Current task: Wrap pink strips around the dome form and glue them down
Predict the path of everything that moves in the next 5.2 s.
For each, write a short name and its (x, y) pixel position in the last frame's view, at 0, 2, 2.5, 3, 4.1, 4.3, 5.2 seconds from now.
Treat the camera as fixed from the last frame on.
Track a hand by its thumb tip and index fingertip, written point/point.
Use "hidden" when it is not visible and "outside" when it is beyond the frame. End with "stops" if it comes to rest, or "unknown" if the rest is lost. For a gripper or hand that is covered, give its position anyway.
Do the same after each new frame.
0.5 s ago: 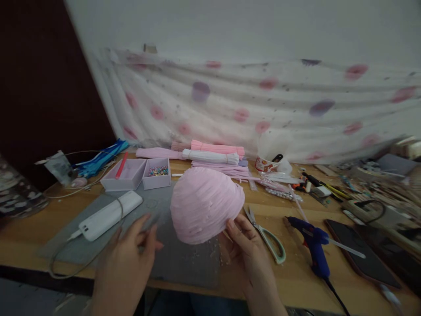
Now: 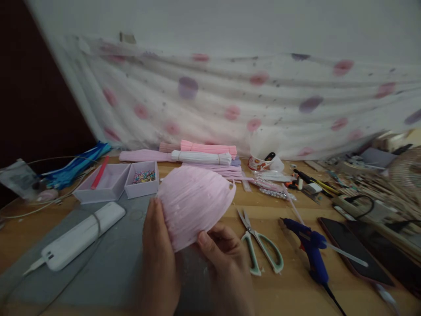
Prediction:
pink strip-wrapped dome: (193, 205) (174, 211) (174, 213) (174, 215) stops
blue hot glue gun: (309, 243) (309, 243) (284, 247) (249, 254) (251, 253) (248, 250) (250, 247)
left hand: (172, 227)/(155, 199) (148, 231)/(147, 216) (152, 235)/(148, 227) (156, 241)/(152, 256) (158, 240)/(152, 257) (159, 240)/(155, 243) (158, 242)/(152, 256)

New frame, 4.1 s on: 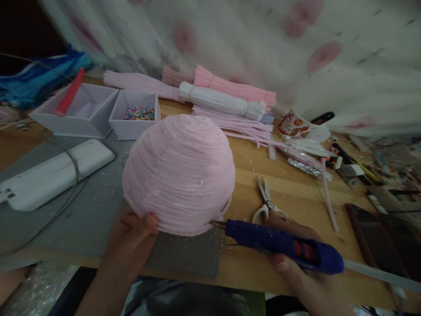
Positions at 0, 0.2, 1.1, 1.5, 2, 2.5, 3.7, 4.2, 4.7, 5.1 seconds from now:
blue hot glue gun: (286, 246) (289, 245) (298, 241) (298, 246) (298, 249) (299, 244) (293, 244) (313, 252) (301, 246) (288, 243)
left hand: (155, 207)/(147, 222) (157, 208)/(152, 207) (156, 209)/(149, 220) (155, 208)/(152, 215) (156, 207)/(152, 196) (158, 207)/(150, 191) (156, 206)/(146, 209) (151, 205)/(147, 210) (152, 206)/(147, 195) (152, 207)/(146, 211)
right hand: (275, 252)/(273, 225) (267, 250)/(263, 234) (276, 249)/(273, 227) (282, 251)/(277, 225) (283, 256)/(279, 230) (279, 252)/(278, 228) (265, 250)/(266, 239) (281, 256)/(280, 257) (270, 252)/(270, 246) (260, 246)/(268, 249)

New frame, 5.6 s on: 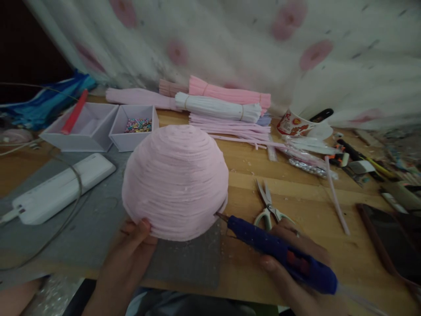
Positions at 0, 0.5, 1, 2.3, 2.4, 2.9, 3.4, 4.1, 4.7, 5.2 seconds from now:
blue hot glue gun: (283, 252) (297, 258) (338, 223) (338, 232) stops
left hand: (148, 215)/(138, 228) (146, 215)/(135, 230) (147, 218)/(141, 220) (142, 219)/(143, 221) (141, 218)/(144, 215) (137, 219)/(141, 213) (135, 219)/(142, 217) (138, 216)/(142, 193) (133, 211)/(134, 190) (131, 207)/(132, 187)
right hand: (260, 254)/(266, 252) (274, 249)/(273, 256) (319, 214)/(323, 233) outside (270, 277)/(250, 269) (208, 217)/(210, 208) (208, 217)/(212, 209) (207, 216)/(211, 215) (206, 221)/(211, 215) (252, 204)/(246, 224)

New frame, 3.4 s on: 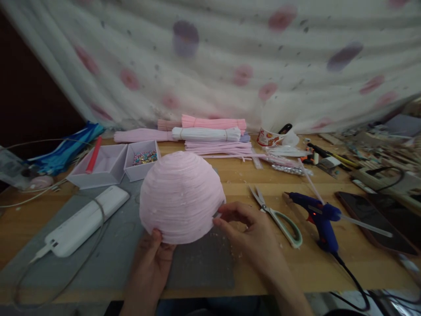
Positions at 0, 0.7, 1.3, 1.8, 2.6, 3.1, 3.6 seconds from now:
pink strip-wrapped dome: (182, 197) (183, 198) (182, 199) (180, 198) (177, 189) (193, 193) (222, 153)
left hand: (159, 227)/(161, 229) (160, 226)/(158, 211) (152, 227)/(148, 211) (148, 225)/(146, 209) (145, 222)/(138, 221) (147, 200)/(152, 186) (174, 163)/(175, 157)
right hand: (214, 219)/(216, 213) (213, 219)/(216, 219) (213, 223)/(216, 218) (245, 202)/(244, 220) (249, 196)/(232, 195) (279, 218)/(258, 213) (246, 196)/(265, 191)

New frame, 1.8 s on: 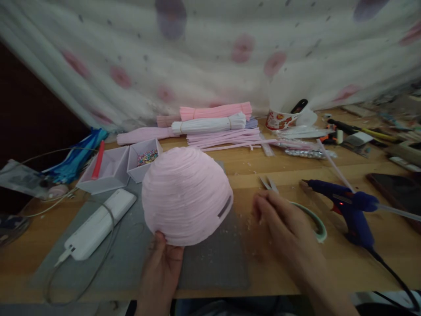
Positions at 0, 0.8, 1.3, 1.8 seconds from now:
pink strip-wrapped dome: (186, 196) (179, 189) (193, 194) (218, 146)
left hand: (156, 227)/(153, 210) (149, 225)/(140, 227) (151, 201)/(152, 188) (148, 170)/(160, 159)
right hand: (256, 198)/(256, 217) (259, 191)/(240, 190) (298, 226)/(270, 215) (255, 192)/(278, 185)

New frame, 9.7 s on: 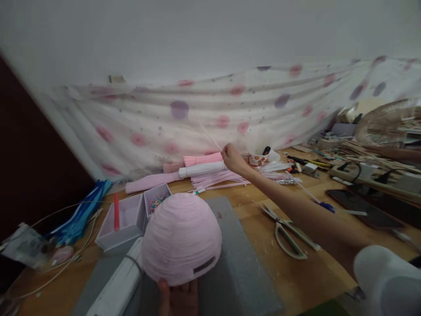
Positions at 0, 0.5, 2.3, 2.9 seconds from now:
pink strip-wrapped dome: hidden (182, 232) (222, 216) (222, 216)
single pink pipe cleaner strip: (214, 142) (240, 268) (301, 257) (325, 264)
right hand: (214, 159)/(216, 158) (221, 243)/(229, 258) (270, 243)/(261, 236) (267, 260)/(269, 266)

